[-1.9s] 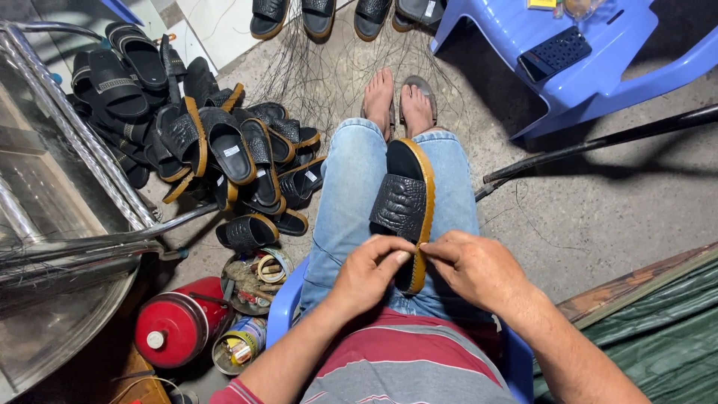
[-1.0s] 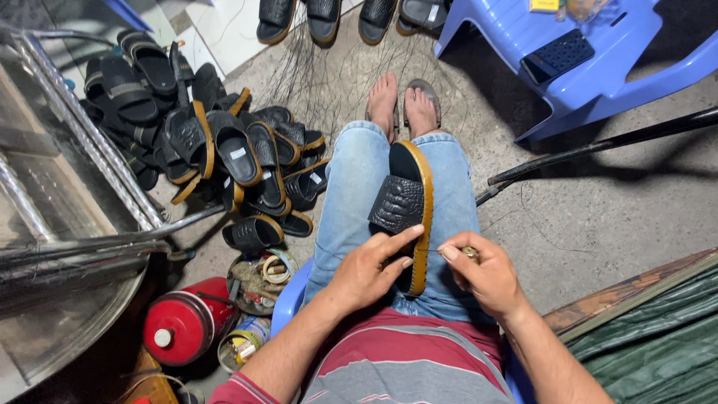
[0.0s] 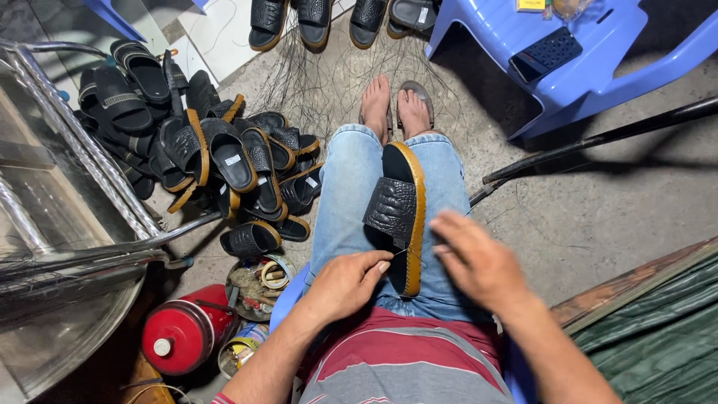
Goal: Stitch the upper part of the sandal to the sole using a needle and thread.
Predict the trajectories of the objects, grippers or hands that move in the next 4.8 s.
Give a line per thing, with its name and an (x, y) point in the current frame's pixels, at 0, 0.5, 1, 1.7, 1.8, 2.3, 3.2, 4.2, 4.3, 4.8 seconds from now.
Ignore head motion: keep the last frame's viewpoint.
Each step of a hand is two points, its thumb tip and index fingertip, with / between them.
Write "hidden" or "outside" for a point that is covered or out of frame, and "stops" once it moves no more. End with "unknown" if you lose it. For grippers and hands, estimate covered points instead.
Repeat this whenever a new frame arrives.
wooden-handled stitching awl: (452, 251) (447, 249) hidden hidden hidden hidden hidden hidden hidden (419, 252)
thin black thread: (398, 252) (411, 248) hidden hidden hidden (335, 245) (324, 243) (326, 249) stops
left hand: (384, 264)/(393, 257) (398, 262)/(403, 249) (397, 267)/(403, 264) (401, 262)/(405, 246) (405, 261)/(408, 248) (419, 254)/(423, 246) (400, 263)/(406, 260) (404, 257)/(395, 255) (411, 260)/(412, 248) (395, 261)/(383, 250)
right hand: (439, 253)/(432, 228) (428, 249)/(423, 247) (423, 267)/(416, 251) (440, 263)/(421, 251) (440, 263)/(422, 251) (446, 257)/(428, 244) (426, 260)/(415, 251) (422, 259)/(415, 250) (424, 261)/(416, 252) (434, 266)/(420, 254)

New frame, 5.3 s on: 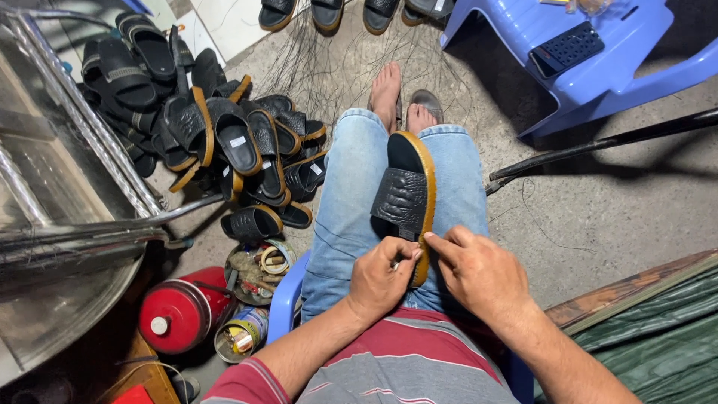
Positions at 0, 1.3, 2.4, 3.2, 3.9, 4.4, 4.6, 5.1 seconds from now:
wooden-handled stitching awl: hidden hidden (470, 267) (451, 249) (523, 226) (581, 208) (539, 219) (453, 242)
thin black thread: (332, 239) (335, 237) hidden (422, 244) (395, 246) (399, 244) (399, 246) (417, 245)
left hand: (418, 252)/(408, 258) (414, 247)/(401, 248) (418, 245)/(422, 236) (394, 262)/(395, 244) (386, 244)/(381, 234) (386, 254)/(394, 243) (384, 260)/(393, 246) (359, 301)/(376, 309)
right hand: (441, 258)/(427, 242) (437, 248)/(428, 241) (454, 278)/(464, 277) (429, 250)/(424, 252) (400, 252)/(400, 245) (568, 190)/(561, 167) (427, 245)/(426, 240) (433, 241)/(434, 240)

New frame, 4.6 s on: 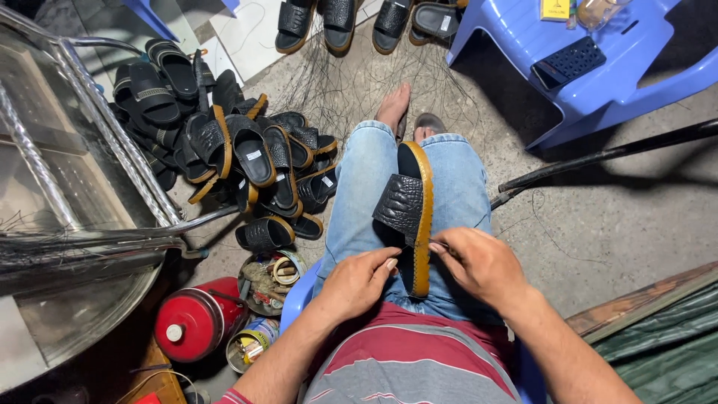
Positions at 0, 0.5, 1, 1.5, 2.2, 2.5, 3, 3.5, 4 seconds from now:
black slide sandal with tan sole: (406, 215) (406, 215) (408, 217) (409, 216) (410, 215) (414, 213) (412, 214) (421, 196) (437, 193)
wooden-handled stitching awl: (542, 221) (459, 245) (459, 248) hidden hidden hidden hidden hidden hidden
thin black thread: (406, 249) (422, 247) (417, 246) (434, 227) (374, 242) (353, 247) (348, 250) (345, 243) (351, 240)
left hand: (391, 262)/(400, 250) (367, 298)/(383, 306) (404, 252)/(409, 250) (332, 238)/(350, 240) (416, 255)/(420, 247) (429, 252)/(432, 244) (428, 252)/(432, 241) (447, 246)/(448, 243) (453, 249)/(454, 244)
right hand: (433, 248)/(432, 244) (439, 245)/(440, 244) (433, 247)/(434, 246) (460, 244)/(442, 227) (452, 258)/(435, 245) (457, 255)/(439, 243) (454, 246)/(440, 239) (466, 236)/(463, 227) (476, 236)/(473, 226)

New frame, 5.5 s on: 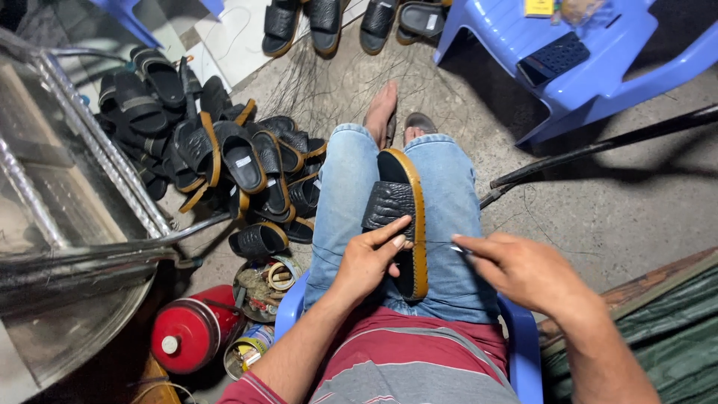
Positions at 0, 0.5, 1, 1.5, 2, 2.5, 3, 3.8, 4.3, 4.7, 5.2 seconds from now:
black slide sandal with tan sole: (398, 219) (399, 221) (395, 223) (395, 223) (395, 223) (397, 226) (386, 195) (349, 221) (381, 188) (455, 236) (415, 218)
wooden-handled stitching awl: (461, 250) (467, 244) (406, 262) (636, 174) (449, 243) (451, 246) (488, 230) (425, 264) (475, 220) (500, 185) (470, 199)
thin black thread: (435, 244) (432, 245) (388, 262) (400, 254) (411, 249) (411, 249) hidden hidden hidden hidden hidden
left hand: (402, 240)/(409, 218) (410, 260)/(407, 221) (397, 280)/(386, 255) (386, 264)/(392, 251) (365, 280)/(385, 293) (397, 259)/(399, 267) (349, 246)/(367, 236) (319, 258)/(318, 244) (349, 232)/(351, 217) (274, 241)/(258, 197) (425, 241)/(419, 190)
right hand: (474, 263)/(453, 242) (438, 249)/(438, 242) (412, 265)/(400, 257) (631, 145)/(616, 134) (429, 245)/(426, 242) (427, 243)/(425, 243) (482, 200)/(465, 190) (401, 273)/(401, 262) (449, 213)/(449, 221) (478, 197)/(479, 171) (436, 176)/(428, 160)

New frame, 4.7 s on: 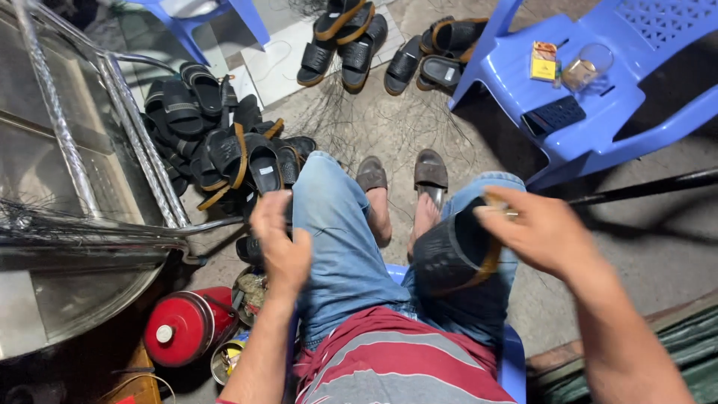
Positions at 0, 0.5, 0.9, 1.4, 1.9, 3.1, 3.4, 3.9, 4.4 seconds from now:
black slide sandal with tan sole: (458, 249) (423, 230) (426, 225) (430, 222) (433, 221) (435, 218) (433, 225) (419, 233) (407, 235)
wooden-handled stitching awl: (501, 209) (474, 215) (454, 219) (457, 218) (459, 214) hidden hidden (457, 256) (460, 266)
thin black thread: hidden hidden hidden hidden hidden hidden hidden (456, 244) (360, 227)
left hand: (295, 233)/(289, 192) (429, 252)/(429, 205) (431, 243)/(433, 198) (438, 241)/(442, 195) (444, 242)/(448, 195) (441, 244)/(446, 194) (430, 256)/(442, 220) (411, 257)/(424, 228) (386, 276)/(397, 260)
right hand: (481, 215)/(484, 196) (447, 193)/(441, 181) (474, 242)/(456, 228) (475, 240)/(457, 227) (482, 233)/(460, 224) (462, 226)/(454, 219) (452, 255)/(446, 244) (484, 293)/(481, 282) (471, 278)/(466, 270)

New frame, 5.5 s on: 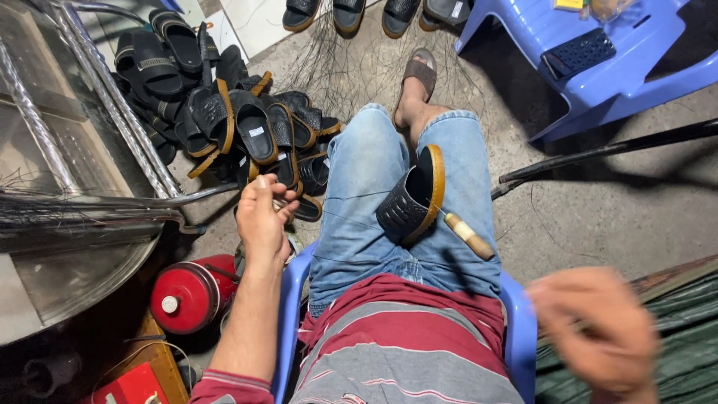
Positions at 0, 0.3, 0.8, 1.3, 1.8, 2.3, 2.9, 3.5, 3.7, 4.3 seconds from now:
black slide sandal with tan sole: (412, 200) (412, 200) (412, 200) (412, 200) (422, 193) (431, 189) (424, 187) (410, 202) stops
wooden-handled stitching awl: (467, 235) (467, 235) (467, 235) (467, 235) (453, 217) (447, 207) (491, 211) (534, 216) (501, 201) outside
thin black thread: (350, 196) (351, 197) (350, 224) (443, 268) (346, 197) (344, 200) (469, 194) (466, 207) (462, 205) (467, 191)
left hand: (262, 180)/(274, 179) (316, 215)/(318, 217) (253, 191)/(263, 188) (429, 275)/(435, 268) (399, 217)/(416, 206) (421, 206)/(421, 192) (414, 211)/(409, 202) (328, 256)/(337, 243) (316, 271)/(323, 264) (225, 313)/(238, 318)
right hand: (539, 308)/(534, 303) (438, 270)/(440, 263) (494, 296)/(481, 290) (465, 277)/(459, 271) (441, 252)/(450, 224) (449, 220)/(444, 208) (525, 257)/(504, 219) (535, 227)/(551, 237) (495, 213)/(498, 207) (689, 152)/(704, 155)

